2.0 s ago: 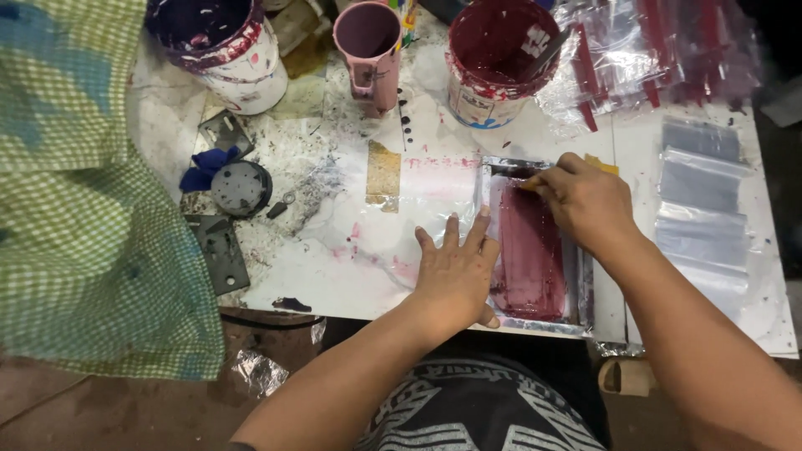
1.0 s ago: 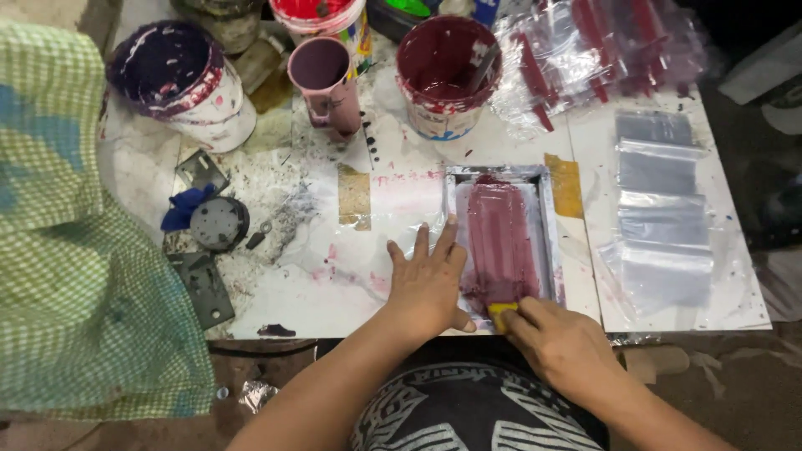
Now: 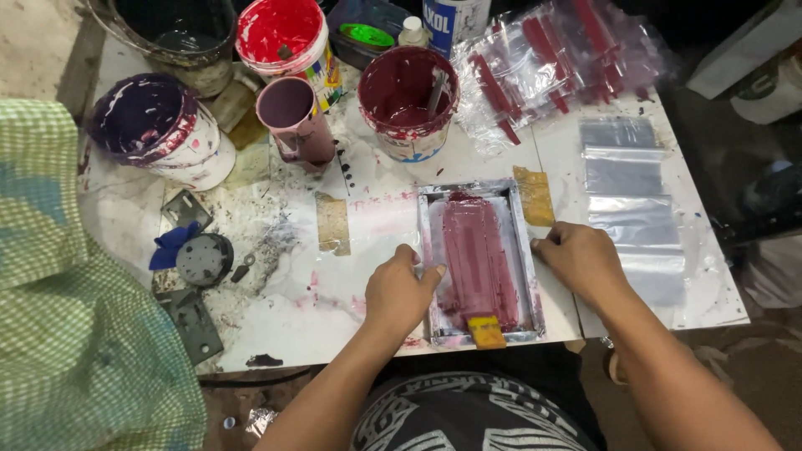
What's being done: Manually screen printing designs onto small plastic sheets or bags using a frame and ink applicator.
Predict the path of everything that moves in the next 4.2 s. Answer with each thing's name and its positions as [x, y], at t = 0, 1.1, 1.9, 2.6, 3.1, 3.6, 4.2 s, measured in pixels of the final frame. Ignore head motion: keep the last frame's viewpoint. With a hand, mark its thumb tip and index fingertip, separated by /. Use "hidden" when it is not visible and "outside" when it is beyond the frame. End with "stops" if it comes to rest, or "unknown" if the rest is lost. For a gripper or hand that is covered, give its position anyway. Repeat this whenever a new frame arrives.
metal screen printing frame with red ink: [480, 262] [480, 262] [473, 258] [404, 266] [398, 266] [399, 268] [410, 270]
left hand: [442, 273]/[417, 268] [437, 269]/[421, 269] [421, 268]/[410, 270] [356, 280]/[347, 283] [349, 279]/[339, 282] [350, 275]/[339, 285] [360, 276]/[349, 285]
right hand: [536, 247]/[545, 253] [538, 251]/[550, 254] [537, 253]/[551, 255] [540, 253]/[548, 251] [523, 285]/[520, 271] [522, 286]/[524, 269] [477, 349]/[477, 328]

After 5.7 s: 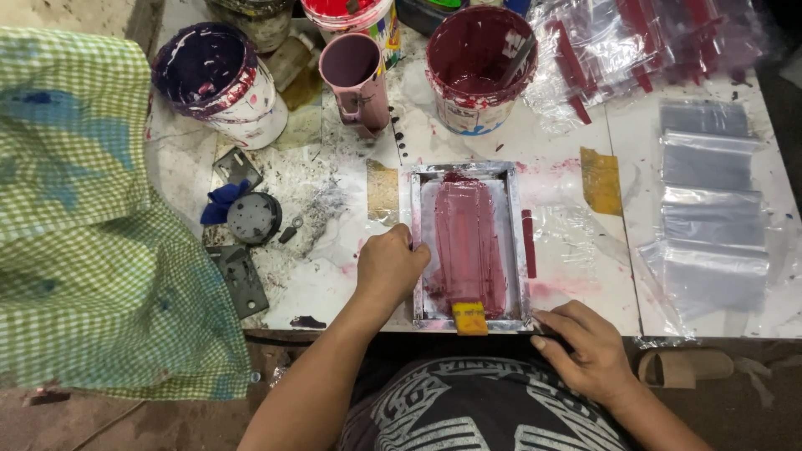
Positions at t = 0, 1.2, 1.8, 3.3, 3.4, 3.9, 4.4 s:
metal screen printing frame with red ink: [470, 246] [463, 241] [466, 240] [491, 239] stops
clear plastic sheet with red stripe: [541, 243] [553, 242] [562, 242] [569, 243] stops
left hand: [420, 247]/[407, 258] [415, 246]/[401, 257] [417, 244]/[403, 256] [440, 242]/[428, 255] stops
right hand: [535, 338]/[536, 313] [588, 280]/[602, 259] [599, 291]/[610, 272] [565, 335]/[564, 309] [567, 334]/[565, 308] [569, 338]/[568, 311] [568, 339]/[567, 314]

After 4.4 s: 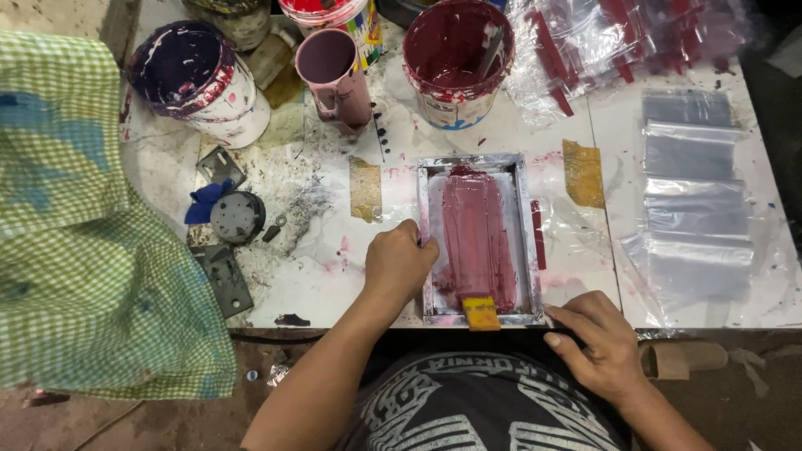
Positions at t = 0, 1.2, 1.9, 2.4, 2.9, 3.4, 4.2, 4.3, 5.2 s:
small yellow squeegee: [480, 312] [480, 312] [480, 312] [480, 312] [480, 312] [480, 312] [480, 312] [479, 314] [481, 191]
left hand: [428, 242]/[416, 254] [428, 242]/[416, 255] [429, 243]/[416, 256] [429, 244]/[416, 255] [437, 245]/[418, 257] [446, 252]/[431, 219] [455, 324]/[434, 233] [455, 324]/[434, 233] [449, 326]/[432, 240]
right hand: [549, 333]/[548, 308] [549, 332]/[547, 309] [549, 331]/[547, 309] [549, 330]/[547, 309] [544, 332]/[541, 306] [541, 328]/[538, 305] [522, 325]/[531, 300] [494, 340]/[496, 298] [488, 194]/[488, 186]

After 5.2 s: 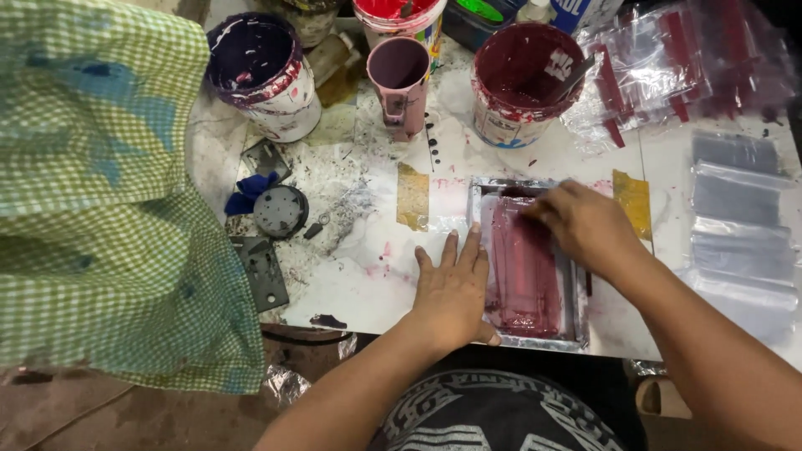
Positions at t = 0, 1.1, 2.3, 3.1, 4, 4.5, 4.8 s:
small yellow squeegee: [533, 212] [497, 207] [536, 261] [539, 226] [519, 199] [534, 314] [528, 211]
right hand: [538, 215]/[539, 207] [499, 204]/[501, 203] [546, 264]/[545, 252] [545, 231]/[547, 223] [522, 200]/[519, 195] [561, 321]/[537, 311] [532, 214]/[529, 210]

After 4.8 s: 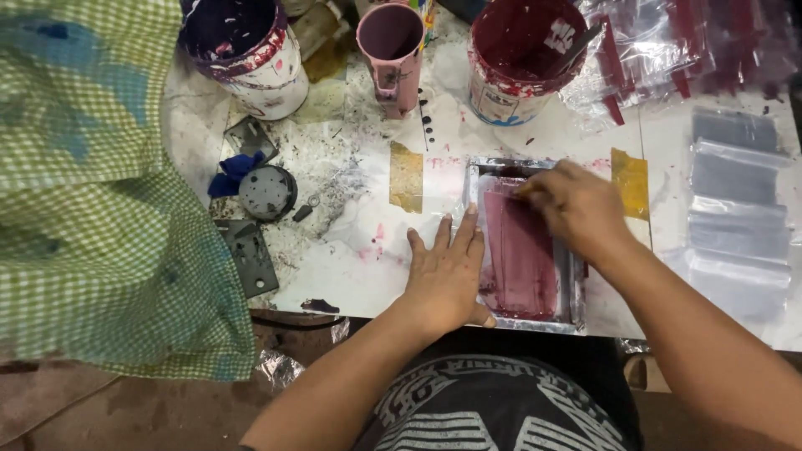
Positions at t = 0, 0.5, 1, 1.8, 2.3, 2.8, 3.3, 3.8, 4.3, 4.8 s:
small yellow squeegee: [526, 192] [523, 174] [522, 302] [523, 221] [516, 306] [527, 320] stops
left hand: [490, 326]/[478, 236] [489, 324]/[477, 234] [490, 324]/[478, 230] [492, 326]/[480, 232] [491, 320]/[479, 227] [493, 325]/[481, 231] [495, 324]/[478, 231] [491, 269]/[477, 229] [478, 230]/[460, 232] [476, 230]/[458, 230]
right hand: [530, 194]/[527, 190] [528, 175]/[526, 169] [528, 321]/[522, 307] [527, 223]/[523, 212] [524, 321]/[519, 311] [537, 344]/[538, 304] [581, 323]/[580, 291] [652, 273]/[653, 257] [662, 281]/[655, 260] [654, 287]/[641, 265]

